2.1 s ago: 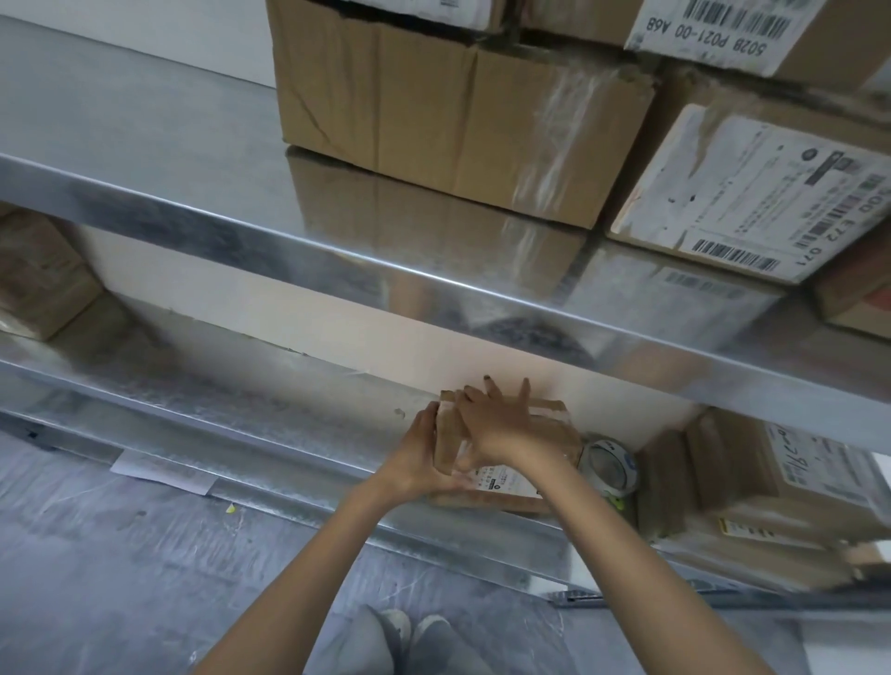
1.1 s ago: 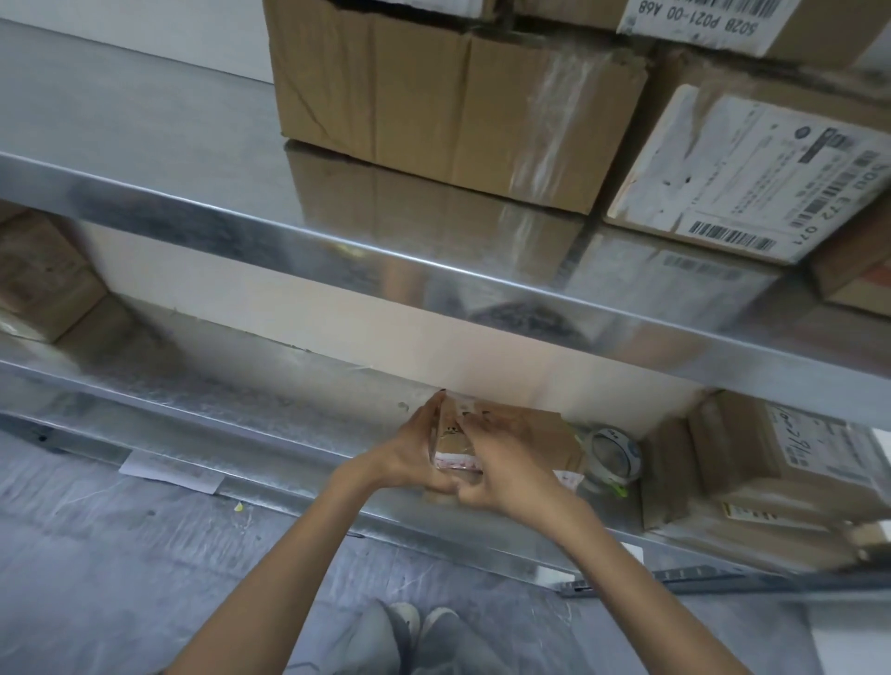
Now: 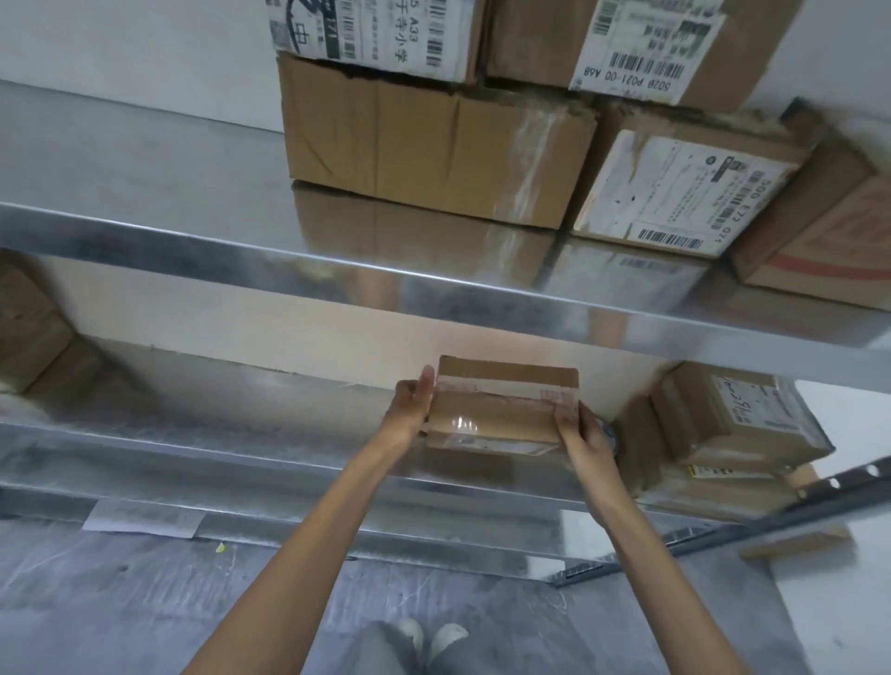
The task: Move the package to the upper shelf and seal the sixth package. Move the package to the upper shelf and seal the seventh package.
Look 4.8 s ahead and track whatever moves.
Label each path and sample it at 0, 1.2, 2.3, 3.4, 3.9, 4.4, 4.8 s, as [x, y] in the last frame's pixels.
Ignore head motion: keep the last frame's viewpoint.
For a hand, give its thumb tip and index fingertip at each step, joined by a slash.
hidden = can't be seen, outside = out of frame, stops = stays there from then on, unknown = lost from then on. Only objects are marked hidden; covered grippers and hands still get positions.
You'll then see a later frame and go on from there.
cardboard box with white tape stripe and label: [503, 405] outside outside [864, 44] stops
small cardboard box with handwritten label: [741, 418] [741, 418] [741, 418] [741, 418] [740, 421] [707, 400] [599, 396]
left hand: [435, 360]/[435, 393] outside outside [788, 462]/[811, 466] [703, 418]/[706, 393] [629, 400]/[645, 355] [527, 364]/[550, 375]

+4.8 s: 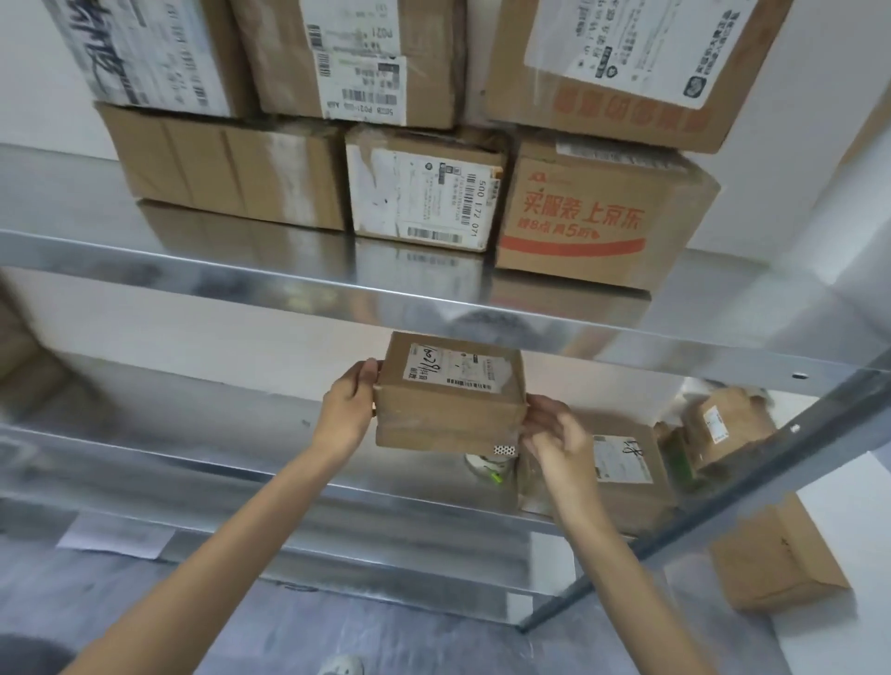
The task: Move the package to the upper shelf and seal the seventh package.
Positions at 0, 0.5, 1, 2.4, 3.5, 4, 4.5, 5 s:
small cardboard box with handwritten label: [451, 392] [356, 404] [362, 430] [377, 437] stops
roll of clear tape: [489, 463] [489, 463] [489, 463] [489, 463] [463, 412] [381, 376] [375, 386] [374, 392]
left hand: [368, 357]/[394, 369] [299, 390]/[302, 379] [302, 421]/[306, 391] [306, 446]/[311, 406] [335, 406]/[355, 389] [395, 394]/[396, 347] [380, 363]/[390, 358] [383, 353]/[381, 359]
right hand: [530, 437]/[524, 399] [404, 421]/[404, 409] [399, 439]/[401, 438] [416, 472]/[425, 452] [461, 431]/[462, 430] [383, 400]/[377, 400] [379, 394]/[376, 392] [367, 379]/[370, 383]

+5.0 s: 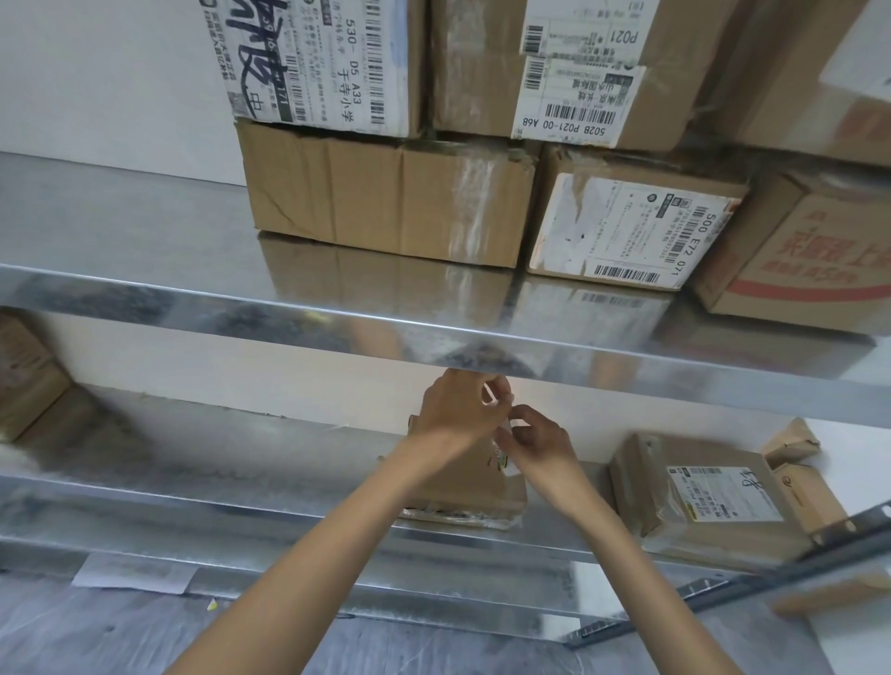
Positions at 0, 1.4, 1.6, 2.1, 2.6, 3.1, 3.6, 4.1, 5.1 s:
roll of clear tape: [504, 440] [512, 437] [511, 439] [530, 477] [535, 506] [508, 534] [507, 542] [513, 543] [512, 549]
left hand: [508, 394]/[506, 401] [505, 397]/[508, 385] [509, 383]/[498, 371] [529, 368]/[531, 372] [548, 410]/[533, 405] [529, 409]/[516, 399] [515, 421]/[516, 420] [511, 428]/[509, 429] [512, 442]/[506, 434]
right hand: [492, 424]/[493, 428] [506, 412]/[498, 445] [505, 413]/[495, 442] [532, 443]/[514, 479] [533, 472]/[515, 515] [522, 493]/[498, 544] [514, 505]/[494, 553] stops

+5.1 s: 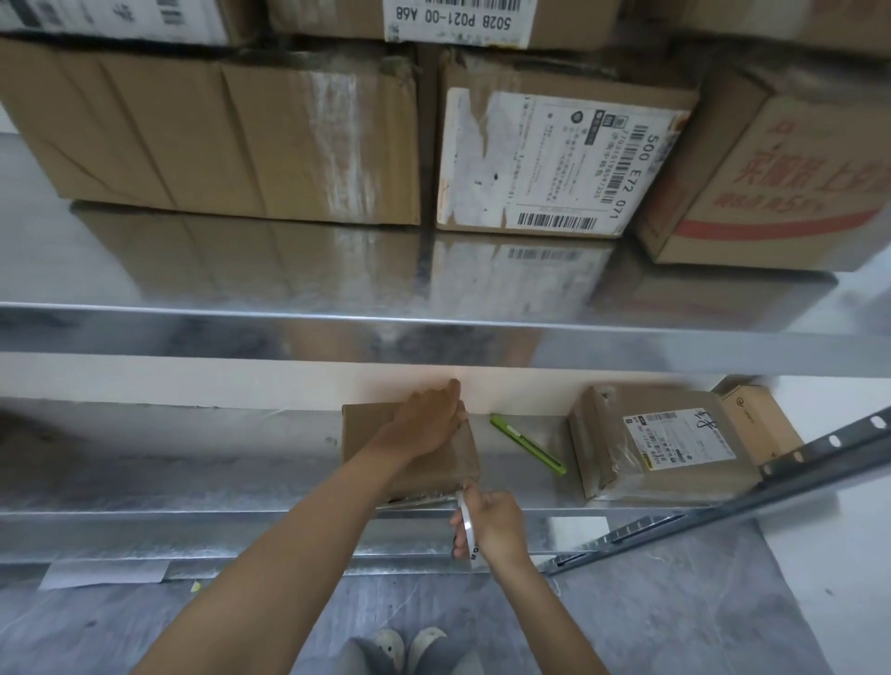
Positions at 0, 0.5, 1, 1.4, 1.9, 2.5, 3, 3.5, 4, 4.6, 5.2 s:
small cardboard box with handwritten label: [411, 451] [409, 451] [413, 460] [415, 440] [417, 435] [418, 432] [419, 431] [411, 441] [408, 440] [410, 444] [413, 473]
roll of clear tape: [466, 525] [464, 526] [484, 466] [471, 447] [471, 484] [467, 494] [463, 509] [458, 518] [453, 519] [457, 518] [479, 519]
left hand: [464, 411]/[458, 402] [424, 498]/[438, 423] [426, 439]/[419, 416] [424, 400]/[398, 408] [426, 390]/[395, 406] [426, 393]/[394, 408] [426, 389]/[395, 404] [438, 403]/[437, 393] [470, 416]/[459, 405] [461, 397]/[455, 410] [424, 446]/[432, 431]
right hand: [467, 481]/[454, 527] [464, 481]/[451, 530] [497, 424]/[469, 465] [478, 406]/[455, 445] [476, 436]/[456, 485] [473, 441]/[457, 492] [470, 461]/[456, 511] [463, 466]/[453, 518] [460, 465]/[451, 514] [464, 464]/[455, 516] [478, 452]/[451, 506]

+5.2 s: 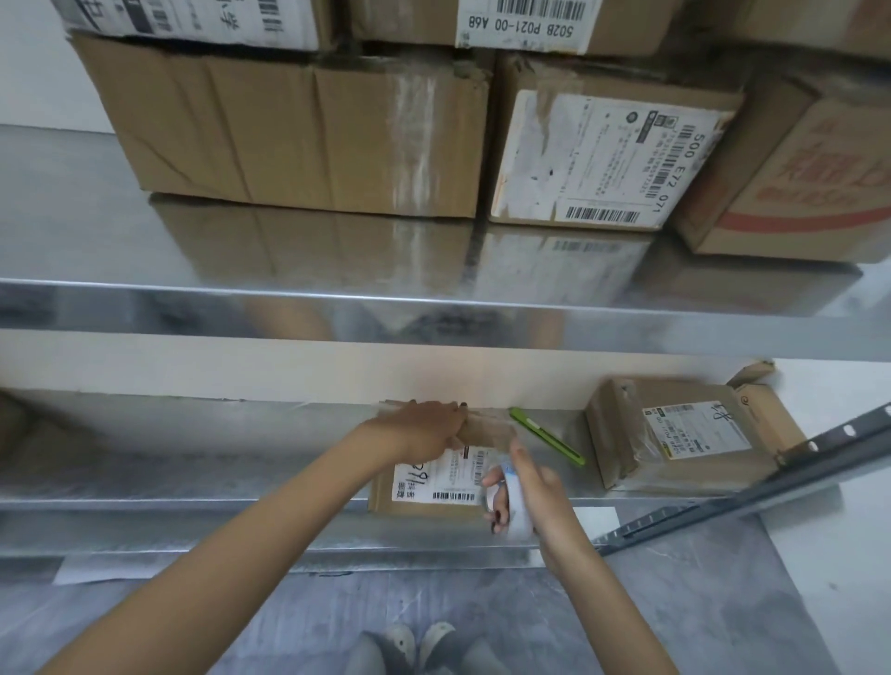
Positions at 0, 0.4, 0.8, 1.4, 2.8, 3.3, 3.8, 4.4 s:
small cardboard box with handwritten label: [439, 462] [445, 442] [441, 439] [442, 436] [435, 441] stops
roll of clear tape: [511, 502] [501, 441] [496, 439] [494, 506] [497, 525] [497, 524] [497, 524] [509, 492]
left hand: [451, 435]/[458, 421] [457, 407]/[442, 384] [448, 398]/[433, 394] [451, 396]/[436, 394] [493, 430]/[471, 393] [475, 400]/[470, 399] [464, 385]/[472, 400] [462, 450]/[452, 424]
right hand: [508, 440]/[483, 490] [508, 415]/[485, 445] [504, 407]/[487, 436] [498, 459]/[482, 504] [493, 478]/[485, 516] [491, 477]/[483, 515] [493, 478]/[484, 515] [499, 431]/[491, 485]

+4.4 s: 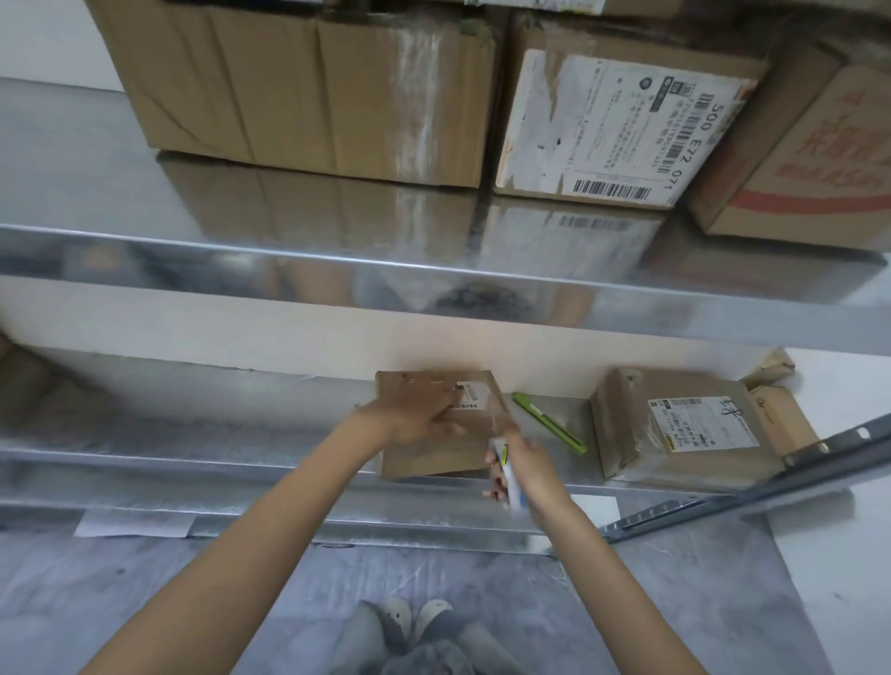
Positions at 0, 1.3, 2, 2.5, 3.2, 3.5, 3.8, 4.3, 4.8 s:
small cardboard box with handwritten label: [439, 423] [441, 410] [435, 400] [437, 404] [436, 405] stops
roll of clear tape: [505, 473] [497, 481] [490, 458] [494, 481] [490, 483] [482, 489] [479, 474] [479, 487] [482, 502]
left hand: [462, 429]/[454, 404] [446, 362]/[436, 384] [494, 374]/[479, 358] [504, 399]/[481, 361] [496, 447]/[478, 450] [488, 446]/[491, 444] [477, 447]/[488, 439] [489, 447]/[492, 448] [494, 454]/[492, 457]
right hand: [499, 413]/[488, 465] [496, 434]/[488, 478] [499, 439]/[484, 470] [496, 449]/[484, 490] [497, 457]/[471, 489] [489, 456]/[477, 494] [520, 420]/[510, 410] [460, 391]/[456, 355] [464, 393]/[466, 355]

